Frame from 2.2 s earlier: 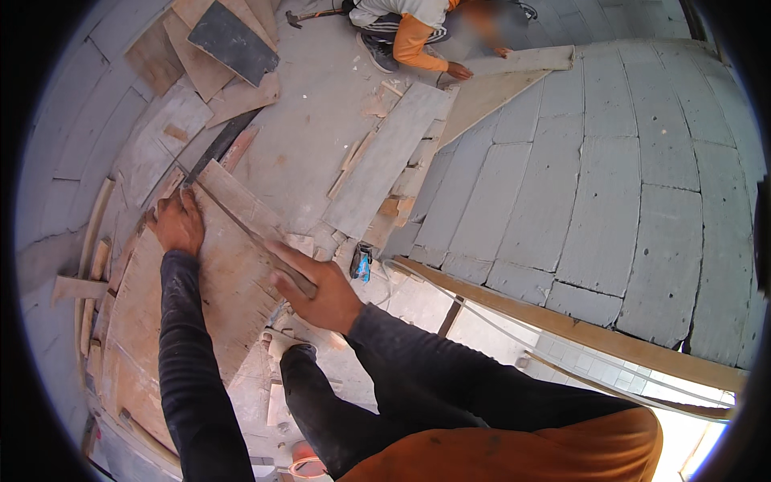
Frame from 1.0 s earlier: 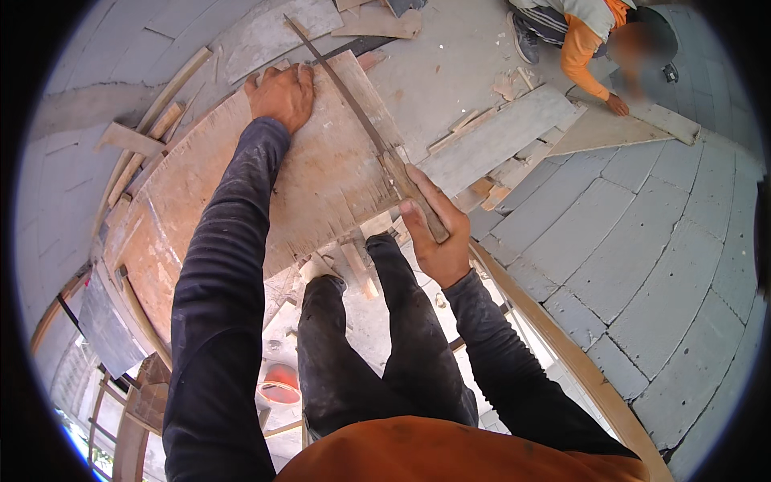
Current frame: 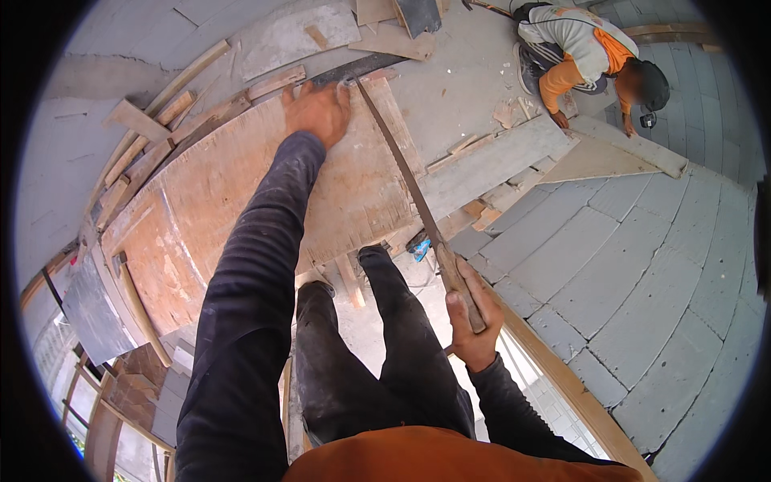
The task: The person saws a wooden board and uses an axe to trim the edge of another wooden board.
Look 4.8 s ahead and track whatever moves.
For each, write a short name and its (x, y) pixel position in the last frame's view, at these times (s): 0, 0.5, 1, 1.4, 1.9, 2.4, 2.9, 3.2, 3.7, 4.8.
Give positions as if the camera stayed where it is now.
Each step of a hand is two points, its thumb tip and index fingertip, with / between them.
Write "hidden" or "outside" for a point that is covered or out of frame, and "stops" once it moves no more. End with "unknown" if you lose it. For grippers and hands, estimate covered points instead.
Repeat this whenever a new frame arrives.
hand saw with wooden handle: (419, 202) (405, 159) (386, 115) (370, 111) (375, 97) (378, 105) (377, 99) (415, 162) (411, 152) (388, 124)
left hand: (341, 87)/(331, 91) (345, 94)/(335, 94) (349, 100)/(339, 99) (344, 110)/(333, 107) (349, 123)/(333, 108) (357, 111)/(348, 109) (353, 99)/(344, 99) (347, 105)/(338, 103) stops
right hand: (444, 288)/(452, 253) (440, 230)/(445, 199) (412, 162)/(421, 141) (378, 187)/(393, 141) (397, 157)/(403, 123) (408, 150)/(417, 128) (400, 131)/(412, 117) (461, 239)/(466, 201) (447, 212)/(454, 181) (404, 183)/(413, 155)

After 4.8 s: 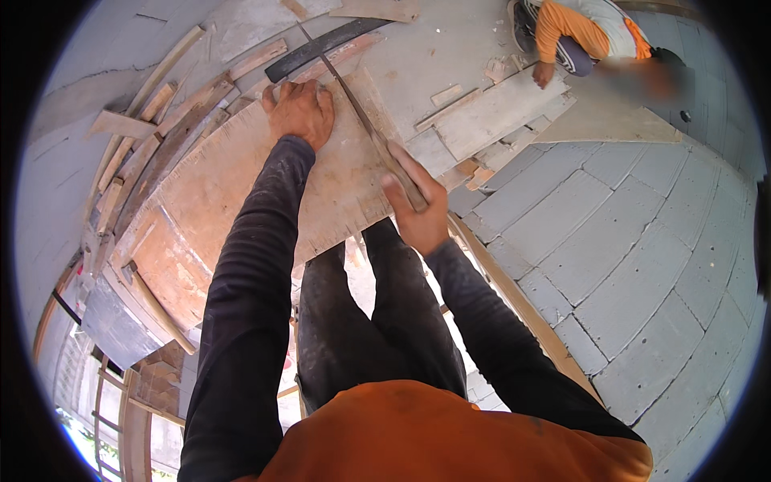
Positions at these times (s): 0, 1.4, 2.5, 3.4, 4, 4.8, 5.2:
hand saw with wooden handle: (365, 120) (375, 165) (396, 146) (422, 134) (426, 136) stops
narrow plywood strip: (376, 106) (376, 106) (378, 134) (383, 141) (382, 141) (381, 145) (388, 149)
left hand: (322, 94)/(312, 86) (299, 82)/(288, 72) (345, 137)/(380, 118) (351, 142)/(372, 122) (350, 140)/(371, 122) (352, 160)/(378, 134) (355, 160)/(381, 138)
right hand: (387, 181)/(393, 149) (404, 222)/(409, 187) (371, 163)/(391, 133) (371, 161)/(395, 142) (368, 163)/(396, 141) (364, 162)/(392, 144) (372, 166)/(397, 149)

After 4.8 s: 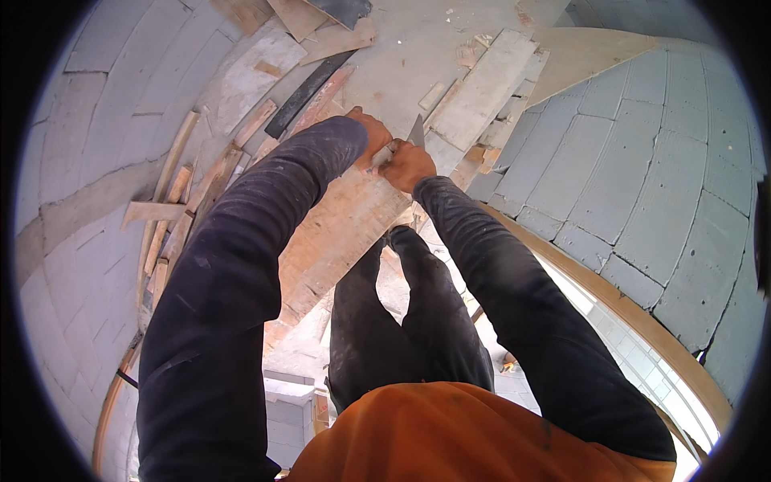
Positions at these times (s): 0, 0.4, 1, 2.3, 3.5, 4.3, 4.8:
hand saw with wooden handle: (416, 133) (421, 132) (394, 135) (416, 135) (423, 202) (423, 206) (407, 186)
narrow plywood strip: (383, 154) (391, 155) (365, 143) (379, 148) stops
left hand: (361, 173)/(377, 146) (364, 172)/(381, 148) (325, 132)/(312, 113) (294, 132)/(278, 125) (297, 125)/(285, 121) (296, 131)/(284, 128) (295, 127)/(284, 122)
right hand: (372, 172)/(392, 150) (380, 174)/(399, 153) (375, 150)/(380, 143) (467, 195)/(468, 158) (473, 267)/(471, 233) (471, 263)/(468, 234) (453, 243)/(450, 213)

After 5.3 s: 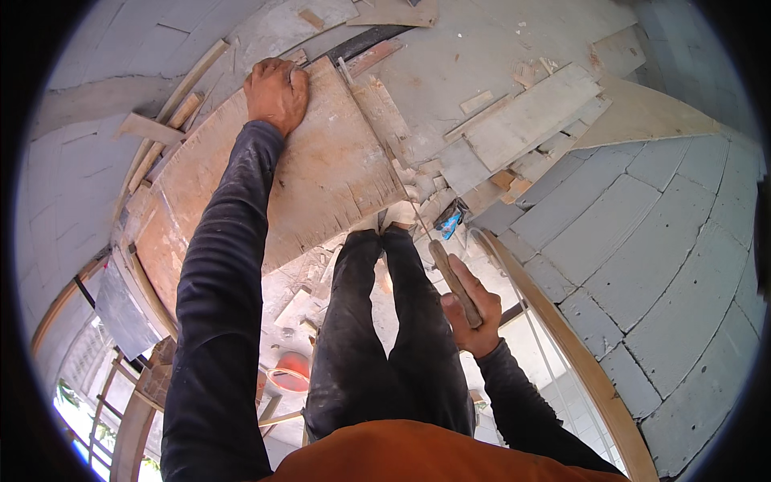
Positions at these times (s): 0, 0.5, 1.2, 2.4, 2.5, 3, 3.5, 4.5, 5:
hand saw with wooden handle: (416, 211) (421, 217) (384, 156) (394, 160) (382, 137) (381, 158) (422, 217) (427, 101) (402, 105)
left hand: (297, 71)/(290, 65) (296, 73)/(290, 70) (304, 79)/(296, 75) (308, 72)/(299, 69) (306, 75)/(299, 71) (300, 73)/(293, 69) (291, 75)/(287, 73) (339, 55)/(308, 70) (328, 65)/(306, 76)
right hand: (446, 298)/(453, 258) (435, 276)/(442, 233) (417, 221)/(428, 177) (432, 251)/(444, 206) (407, 201)/(419, 164) (419, 224)/(428, 182) (442, 279)/(448, 240) (383, 166)/(403, 122) (356, 171)/(368, 135)

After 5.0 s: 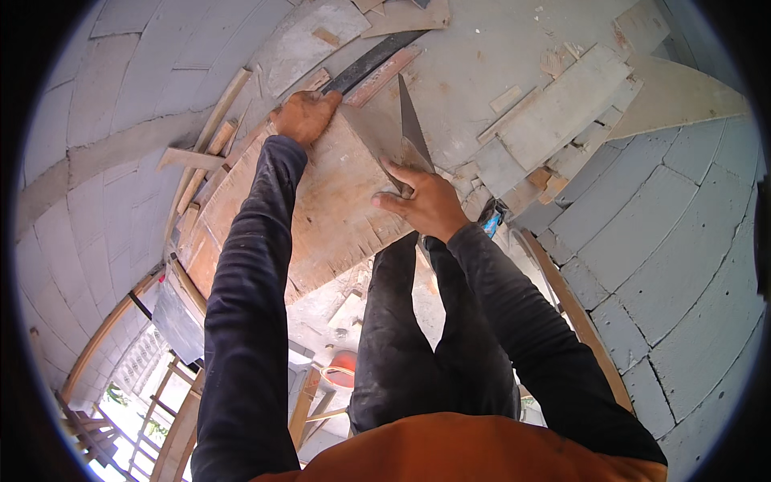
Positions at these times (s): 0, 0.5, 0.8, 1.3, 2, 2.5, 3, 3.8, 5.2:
hand saw with wooden handle: (413, 133) (484, 143) (433, 170) (416, 156) (540, 146) (525, 141) stops
left hand: (340, 97)/(324, 108) (344, 106)/(326, 119) (346, 104)/(328, 116) (348, 105)/(325, 104) (329, 107)/(312, 116) (331, 110)/(315, 126) (315, 99)/(309, 96) (363, 209)/(312, 165) (358, 103)/(336, 88)
right hand: (377, 202)/(387, 163) (464, 213)/(475, 163) (462, 254)/(442, 193) (452, 252)/(432, 193) (520, 195)/(529, 171) (356, 197)/(375, 150) (368, 190)/(380, 140) (381, 142)/(388, 128) (366, 146)/(372, 125)

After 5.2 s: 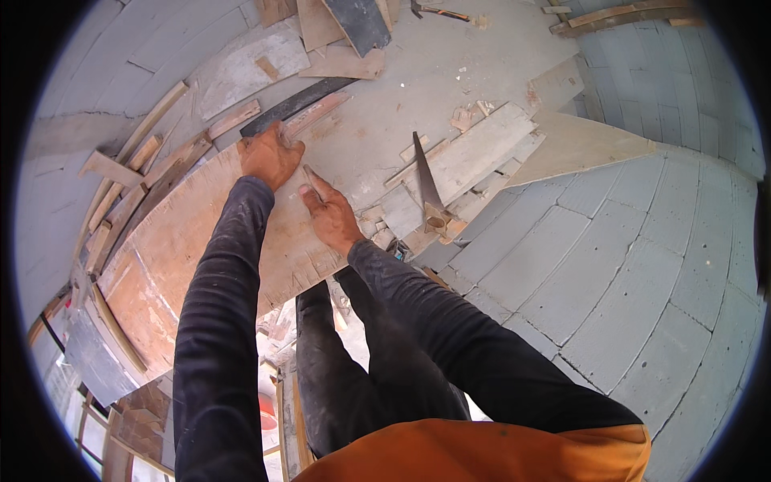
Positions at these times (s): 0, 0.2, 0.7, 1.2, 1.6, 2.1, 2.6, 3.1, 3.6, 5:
left hand: (296, 146)/(277, 127) (294, 167)/(275, 138) (319, 337)/(299, 320) (276, 382)/(268, 373) (258, 405)/(262, 399) (276, 431)/(280, 425) (251, 439)/(253, 432) (236, 429)/(237, 421) (208, 422)/(214, 409) (175, 411)/(177, 401)
right hand: (303, 188)/(307, 168) (303, 188)/(307, 169) (310, 168)/(313, 157) (341, 140)/(359, 125) (236, 299)/(226, 270) (184, 386)/(181, 366) (150, 392)/(147, 375) (152, 428)/(149, 417) (207, 463)/(211, 456) (257, 375)/(258, 375)

